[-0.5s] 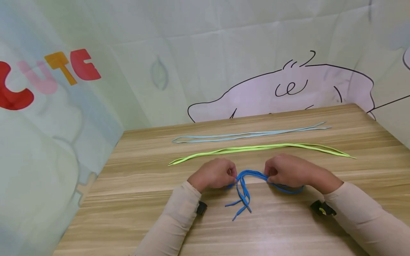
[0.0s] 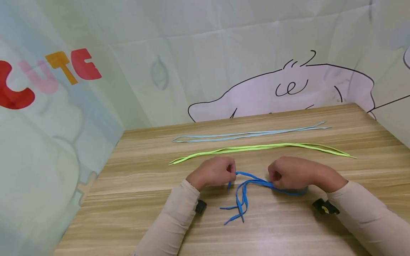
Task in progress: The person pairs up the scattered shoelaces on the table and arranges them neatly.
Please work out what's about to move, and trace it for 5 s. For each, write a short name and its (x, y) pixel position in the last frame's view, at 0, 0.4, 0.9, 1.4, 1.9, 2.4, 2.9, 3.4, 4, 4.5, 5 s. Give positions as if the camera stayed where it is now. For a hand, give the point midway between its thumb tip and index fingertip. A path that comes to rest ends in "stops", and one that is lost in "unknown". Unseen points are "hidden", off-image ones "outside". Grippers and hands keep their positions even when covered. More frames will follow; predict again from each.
blue shoelace: (266, 182) (269, 181) (270, 180) (268, 176) (268, 170) (272, 161) (276, 152) (279, 149) (279, 144) (274, 142) (273, 133)
left hand: (225, 175) (227, 167) (225, 159) (225, 156) (225, 155) (219, 150) (211, 145) (203, 144) (193, 143) (185, 142) (182, 141)
right hand: (265, 183) (267, 181) (266, 184) (269, 181) (261, 178) (270, 169) (275, 162) (284, 159) (289, 150) (297, 146) (303, 133)

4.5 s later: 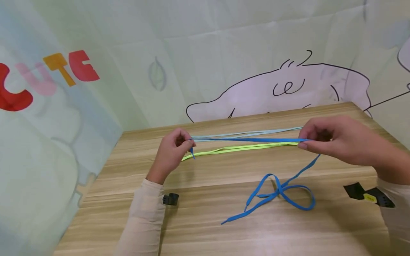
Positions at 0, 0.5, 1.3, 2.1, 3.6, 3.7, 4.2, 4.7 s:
blue shoelace: (269, 141) (268, 132) (265, 128) (263, 135) (261, 147) (261, 147) (261, 156) (261, 161)
left hand: (183, 142) (180, 142) (179, 141) (178, 146) (175, 159) (175, 159) (173, 166) (172, 167)
right hand: (293, 145) (299, 132) (305, 121) (308, 125) (314, 138) (315, 138) (319, 149) (321, 152)

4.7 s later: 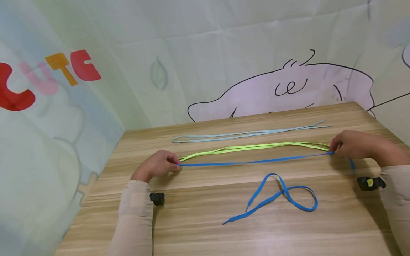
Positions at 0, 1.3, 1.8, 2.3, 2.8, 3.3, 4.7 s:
left hand: (173, 167) (169, 171) (168, 170) (173, 159) (176, 156) (183, 156) (197, 158)
right hand: (324, 153) (335, 151) unknown

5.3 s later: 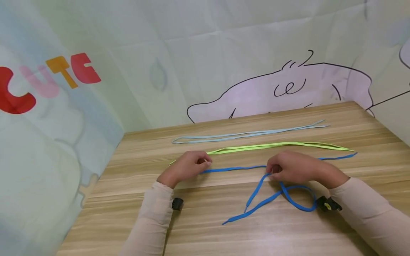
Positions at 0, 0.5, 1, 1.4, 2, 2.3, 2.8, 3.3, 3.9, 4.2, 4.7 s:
blue shoelace: (284, 191) (284, 190) (281, 191) (277, 193) (278, 191) (278, 189) (281, 179) (284, 173) (278, 151) (273, 146) (271, 143)
left hand: (203, 163) (215, 168) (234, 171) (239, 171) (234, 168) (231, 167) (228, 167) (222, 167) (214, 163) (208, 159) (199, 153)
right hand: (260, 175) (253, 169) (246, 169) (243, 170) (244, 168) (246, 165) (251, 160) (255, 158) (259, 153) (264, 149) (269, 144)

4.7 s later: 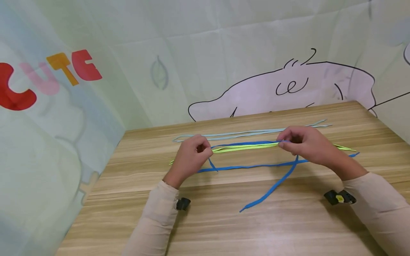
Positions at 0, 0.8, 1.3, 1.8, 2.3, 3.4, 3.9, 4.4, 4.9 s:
blue shoelace: (272, 142) (269, 133) (264, 132) (258, 132) (253, 131) (250, 132) (253, 134) (255, 144) (255, 155)
left hand: (201, 151) (194, 147) (187, 145) (181, 143) (178, 142) (174, 143) (178, 145) (180, 154) (178, 164)
right hand: (271, 143) (279, 132) (284, 128) (289, 125) (292, 124) (296, 121) (302, 126) (302, 133) (296, 140)

